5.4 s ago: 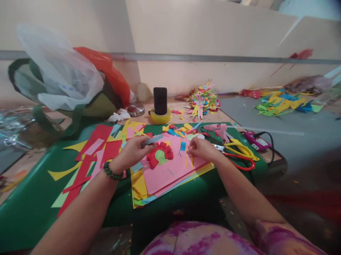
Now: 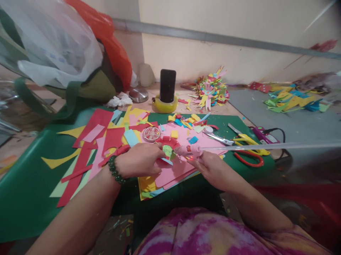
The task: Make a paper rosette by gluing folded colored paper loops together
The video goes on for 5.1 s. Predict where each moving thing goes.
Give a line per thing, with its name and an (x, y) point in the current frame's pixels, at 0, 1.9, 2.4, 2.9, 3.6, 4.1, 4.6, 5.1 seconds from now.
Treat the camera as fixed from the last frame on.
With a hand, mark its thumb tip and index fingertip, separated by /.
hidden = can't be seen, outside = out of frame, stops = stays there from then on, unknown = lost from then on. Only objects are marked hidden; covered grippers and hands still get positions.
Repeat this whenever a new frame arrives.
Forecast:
pink hot glue gun: (190, 151) (234, 127) stops
pink and yellow paper ribbon tail: (185, 161) (185, 161) (189, 157) (181, 150) (175, 154) (183, 156) (176, 154) hidden
right hand: (187, 158)/(189, 168) (217, 142)/(221, 146) (198, 161)/(193, 161) (189, 151)/(185, 153) (183, 158)/(179, 157) (196, 160)/(185, 154) (181, 159)/(170, 157) (181, 158)/(172, 156)

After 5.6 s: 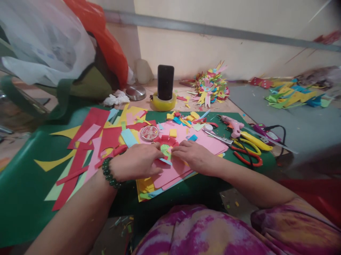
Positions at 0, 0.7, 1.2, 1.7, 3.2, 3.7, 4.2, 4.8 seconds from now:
pink hot glue gun: (233, 125) (233, 125) (233, 125) (233, 125) (233, 125) (236, 125) (253, 109) (213, 150)
pink and yellow paper ribbon tail: hidden hidden hidden (178, 154) (180, 157) (186, 162) stops
right hand: (180, 156)/(171, 157) (176, 155)/(171, 155) (183, 157)/(176, 158) (190, 158)/(177, 156) (182, 160)/(180, 163) (233, 126)/(237, 134) (246, 119)/(249, 123) (209, 164)/(211, 166)

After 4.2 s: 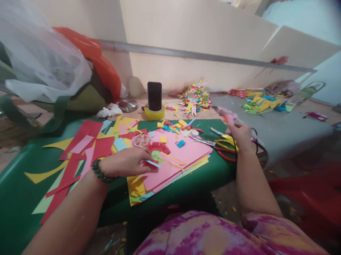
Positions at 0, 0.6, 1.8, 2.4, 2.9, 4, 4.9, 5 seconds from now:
light blue paper ribbon tail: (153, 164) (150, 164) (151, 165) (151, 165) (152, 160) (161, 150) (166, 174) (166, 174)
pink hot glue gun: (228, 116) (193, 150) (174, 161) (175, 162) (220, 119) (210, 127) stops
left hand: (157, 171)/(154, 168) (155, 172)/(155, 168) (157, 172)/(154, 170) (158, 172)/(154, 170) (149, 160)/(151, 166) (160, 137)/(160, 140) (144, 164)/(151, 169) (144, 165)/(154, 166)
right hand: (225, 124)/(227, 127) (192, 163)/(196, 166) (174, 168)/(178, 173) (174, 170)/(181, 175) (213, 125)/(218, 134) (156, 146)/(164, 145) (164, 167)/(159, 168) (164, 168)/(159, 168)

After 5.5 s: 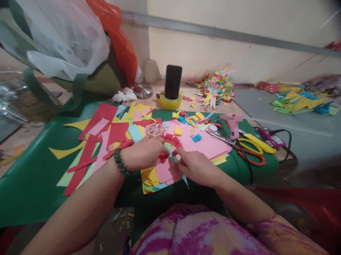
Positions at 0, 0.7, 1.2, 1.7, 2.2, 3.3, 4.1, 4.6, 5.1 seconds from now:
right hand: (175, 162)/(172, 157) (190, 162)/(181, 159) (182, 171)/(177, 172) (179, 165)/(173, 162) (178, 160)/(171, 156) (175, 155)/(169, 152) (193, 170)/(183, 164) (213, 157)/(205, 154) (225, 124)/(227, 131)

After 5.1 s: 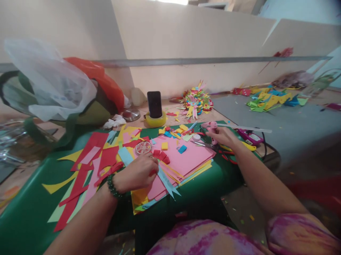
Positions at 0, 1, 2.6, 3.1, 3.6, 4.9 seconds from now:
pink hot glue gun: (211, 128) hidden (177, 160) (178, 159) (220, 133) (211, 128)
blue folded paper loop: (182, 149) (182, 149) (182, 149) (182, 149) (182, 149) (190, 147)
left hand: (153, 172)/(151, 182) (147, 176)/(150, 181) stops

